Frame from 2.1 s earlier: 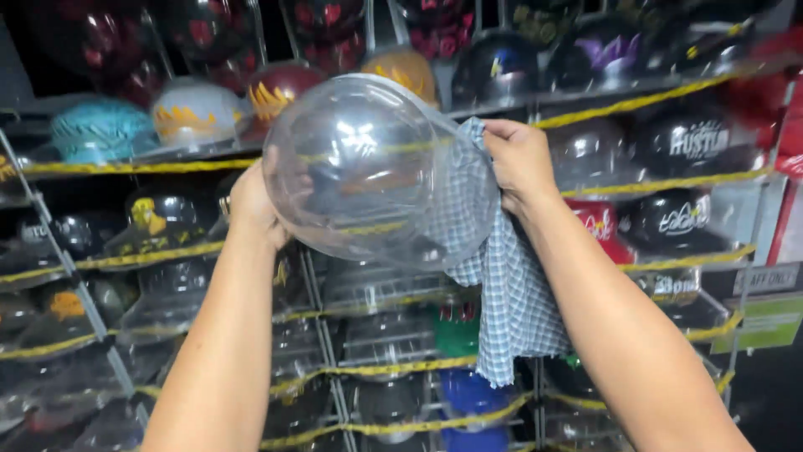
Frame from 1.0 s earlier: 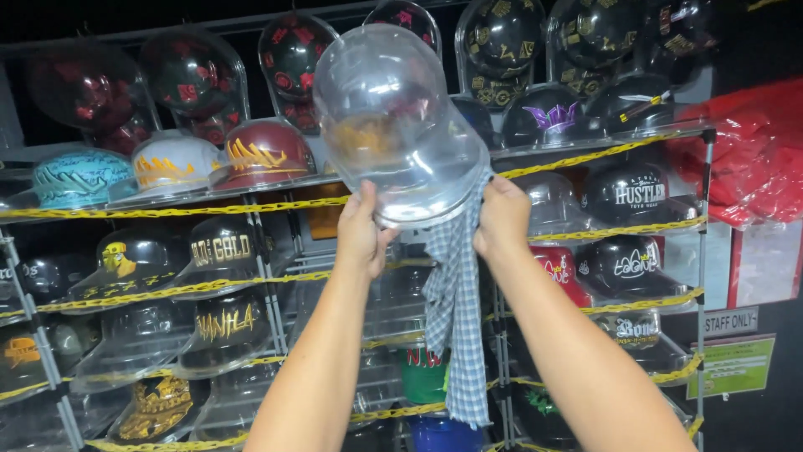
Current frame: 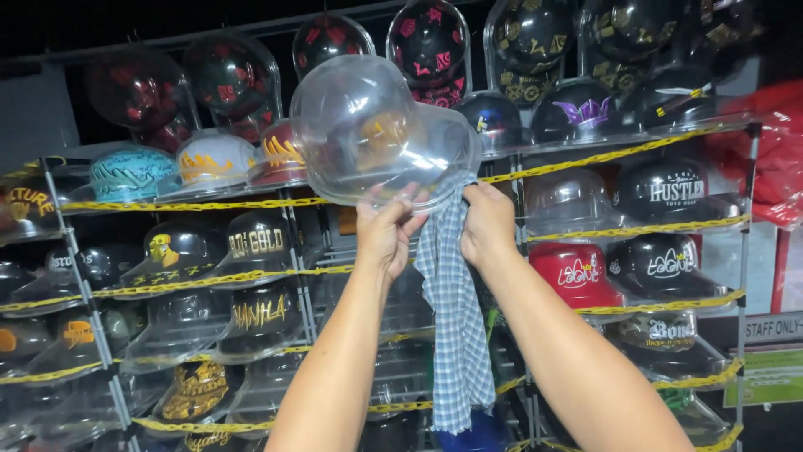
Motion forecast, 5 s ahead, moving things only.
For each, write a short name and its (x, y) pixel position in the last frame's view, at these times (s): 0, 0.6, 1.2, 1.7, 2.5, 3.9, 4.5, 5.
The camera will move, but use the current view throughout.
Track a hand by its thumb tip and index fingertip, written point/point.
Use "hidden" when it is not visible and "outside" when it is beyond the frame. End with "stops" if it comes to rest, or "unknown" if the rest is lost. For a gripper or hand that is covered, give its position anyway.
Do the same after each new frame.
clear plastic cap case: (381, 138) (393, 223) (393, 215) (452, 193) (410, 147) (316, 194) (334, 234) (323, 370)
blue checkered cloth: (457, 314) (491, 335) (450, 337) (465, 344) (497, 297) (399, 348) (398, 361) outside
left hand: (412, 206)/(382, 188) (306, 229)/(324, 231) (315, 247)/(326, 246) (365, 222)/(379, 226) (342, 166)/(347, 165) (246, 220)/(265, 214) (296, 281)/(284, 286) (216, 441)/(243, 429)
right hand: (460, 187)/(463, 177) (476, 245)/(474, 232) (481, 232)/(483, 224) (512, 227)/(510, 221) (487, 170)/(489, 160) (426, 250)/(423, 248) (421, 277)/(412, 267) (405, 371)/(405, 367)

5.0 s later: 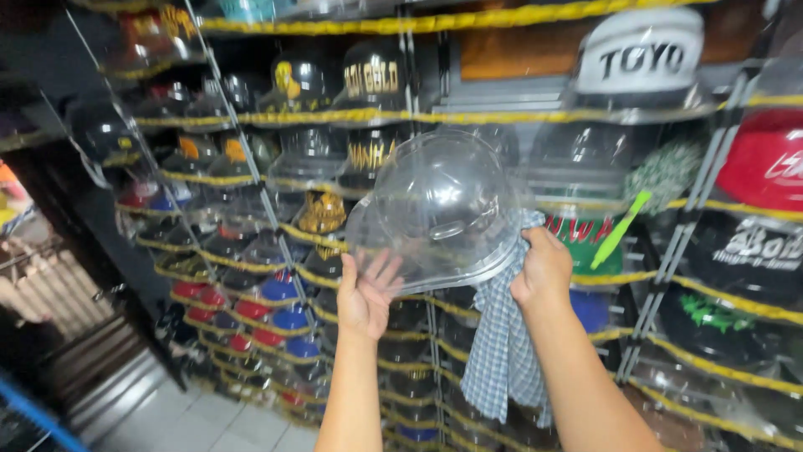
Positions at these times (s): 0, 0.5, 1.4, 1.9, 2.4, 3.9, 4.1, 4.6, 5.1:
clear plastic cap case: (437, 213) (403, 274) (404, 286) (405, 291) (417, 291) (418, 298) (423, 296) (402, 295) (394, 304)
blue checkered cloth: (504, 333) (439, 403) (437, 406) (446, 410) (500, 301) (467, 384) (497, 275) (459, 322) (471, 300)
left hand: (343, 253)/(363, 248) (357, 333)/(354, 341) (364, 338)/(355, 333) (353, 332)/(369, 317) (374, 318)/(380, 298) (408, 336)/(389, 305) (418, 337)/(388, 294) (406, 344)/(379, 307) (406, 349)/(376, 308)
right hand: (522, 232)/(522, 228) (448, 317)/(445, 307) (456, 347)/(452, 336) (477, 346)/(470, 336) (484, 315)/(484, 292) (485, 320)/(497, 293) (501, 305)/(482, 253) (411, 396)/(442, 320) (442, 365)/(461, 291)

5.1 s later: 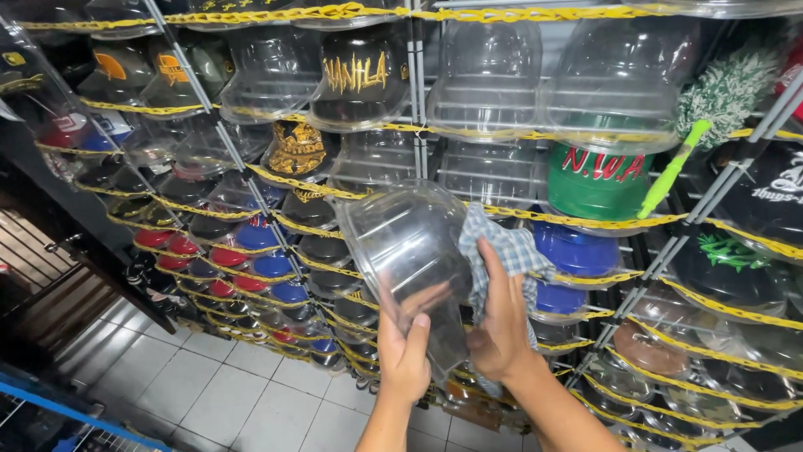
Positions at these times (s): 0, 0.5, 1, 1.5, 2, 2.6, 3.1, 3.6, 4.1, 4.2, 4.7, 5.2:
clear plastic cap case: (408, 264) (416, 271) (437, 287) (433, 284) (430, 279) (424, 280) (413, 250) (398, 227) (388, 230) (387, 230) (393, 235) (393, 246)
blue checkered cloth: (504, 257) (494, 266) (514, 296) (497, 358) (503, 349) (489, 351) (457, 359) (448, 303) (496, 336) (491, 346) (481, 348) (517, 269)
left hand: (425, 315)/(384, 267) (420, 313)/(381, 268) (425, 327)/(397, 273) (411, 324)/(390, 272) (404, 315)/(382, 263) (396, 308)/(375, 258) (397, 291)/(369, 246) (356, 282)/(350, 244) (371, 281)/(367, 252) (375, 283)/(374, 255) (435, 299)/(389, 274) (445, 296)/(406, 287)
right hand: (477, 340)/(486, 243) (466, 374)/(477, 276) (522, 191)/(436, 196) (537, 223)/(484, 234) (539, 223)/(481, 222) (537, 240)/(483, 221) (458, 353)/(476, 286) (415, 393)/(404, 319) (515, 281)/(548, 265) (522, 275)/(511, 268) (510, 316)/(508, 302) (508, 294)/(511, 233)

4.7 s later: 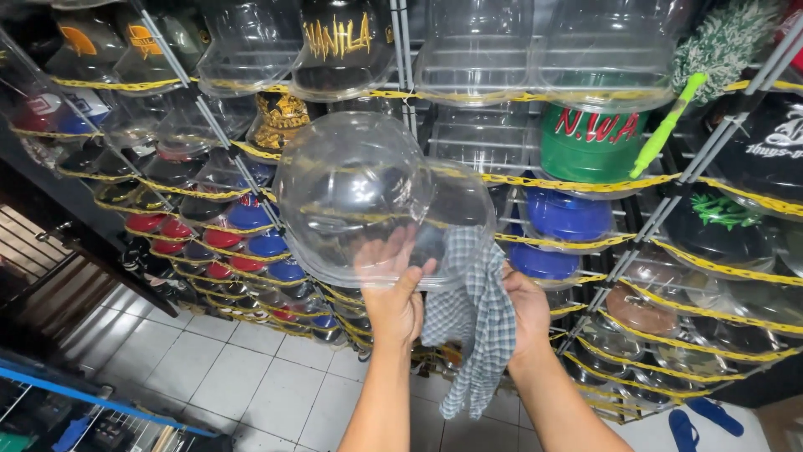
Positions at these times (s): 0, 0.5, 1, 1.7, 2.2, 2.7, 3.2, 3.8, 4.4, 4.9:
clear plastic cap case: (380, 205) (380, 215) (374, 215) (339, 196) (357, 204) (368, 218) (381, 244) (402, 270) (405, 254) (402, 229)
blue checkered cloth: (472, 314) (505, 233) (480, 241) (425, 263) (431, 280) (465, 291) (472, 295) (488, 302) (456, 216) (476, 221)
left hand: (423, 267)/(377, 244) (434, 263)/(394, 255) (431, 253)/(399, 250) (373, 256)/(354, 228) (360, 262)/(352, 249) (297, 252)/(324, 240) (313, 243)/(335, 247) (344, 214)/(355, 216) (380, 184)/(384, 202) (406, 156)/(405, 176)
right hand: (500, 281)/(498, 268) (496, 258)/(499, 198) (471, 249)/(473, 217) (442, 198)/(442, 195) (451, 188)/(447, 189) (470, 231)/(471, 211) (456, 220)/(454, 208) (479, 237)/(480, 224) (454, 181)/(430, 161) (463, 166)/(439, 152)

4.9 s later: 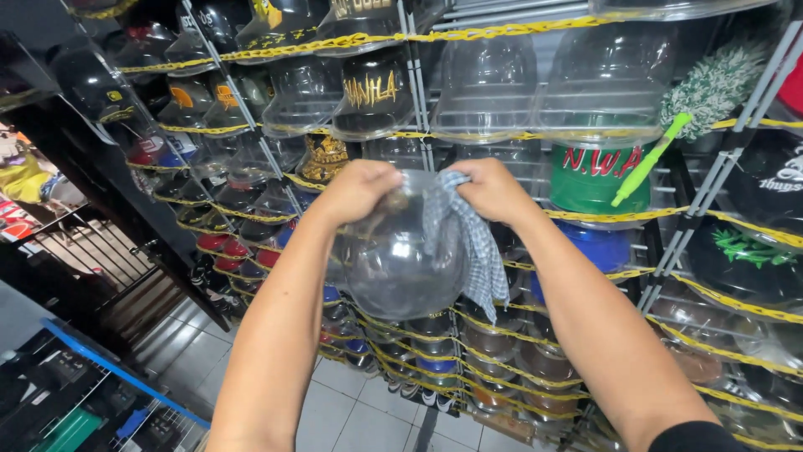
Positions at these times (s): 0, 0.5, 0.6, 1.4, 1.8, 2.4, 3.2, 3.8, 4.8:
clear plastic cap case: (401, 245) (398, 198) (399, 185) (413, 217) (423, 239) (407, 264) (406, 244) (419, 240) (431, 270)
blue checkered cloth: (469, 241) (473, 226) (473, 233) (493, 244) (485, 243) (478, 252) (501, 264) (504, 271) (492, 271)
left hand: (404, 182)/(403, 199) (313, 152)/(316, 155) (296, 161)/(310, 162) (330, 154)/(345, 171) (369, 160)/(377, 174) (432, 175)/(425, 196) (386, 178)/(379, 200) (400, 170)/(395, 183) (456, 199)/(451, 208)
right hand: (458, 192)/(437, 180) (475, 162)/(458, 152) (476, 160)/(461, 154) (485, 194)/(470, 180) (471, 193)/(452, 174) (467, 195)/(445, 183) (505, 208)/(485, 189) (500, 219)/(481, 205) (486, 220)/(462, 202)

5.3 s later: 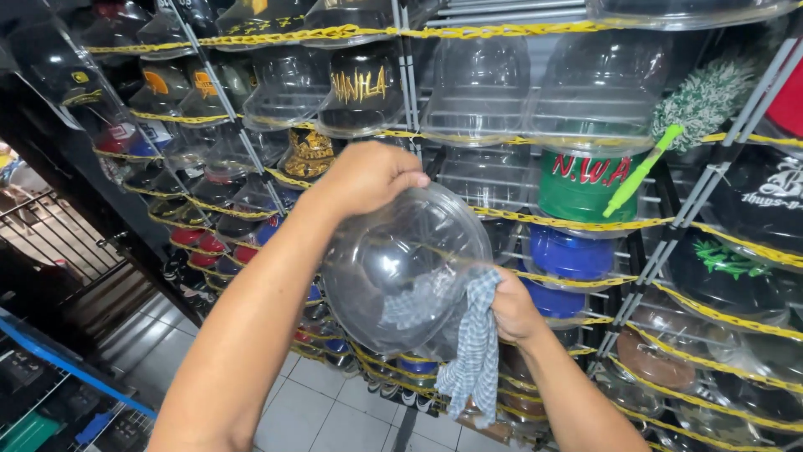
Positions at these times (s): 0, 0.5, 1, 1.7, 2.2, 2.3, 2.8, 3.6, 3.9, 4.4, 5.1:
clear plastic cap case: (408, 270) (441, 214) (440, 229) (461, 245) (415, 261) (420, 259) (445, 273) (468, 283) (463, 292) (438, 281) (435, 228)
blue checkered cloth: (467, 336) (458, 278) (427, 333) (454, 283) (499, 252) (517, 227) (486, 248) (469, 254) (491, 247) (478, 206) (421, 298)
left hand: (429, 175)/(418, 181) (416, 315)/(411, 270) (400, 288)/(370, 249) (413, 299)/(385, 258) (354, 296)/(345, 277) (362, 299)/(352, 280) (375, 309)/(348, 271) (396, 314)/(376, 278) (411, 318)/(387, 282) (375, 310)/(350, 272) (352, 279)/(341, 248)
right hand: (462, 289)/(459, 283) (489, 229)/(487, 238) (433, 270)/(420, 277) (417, 277)/(423, 277) (507, 214)/(510, 196) (539, 185)/(549, 176) (432, 300)/(472, 292) (451, 260)/(449, 230) (500, 211)/(504, 205) (431, 268)/(442, 206) (422, 343)/(409, 303)

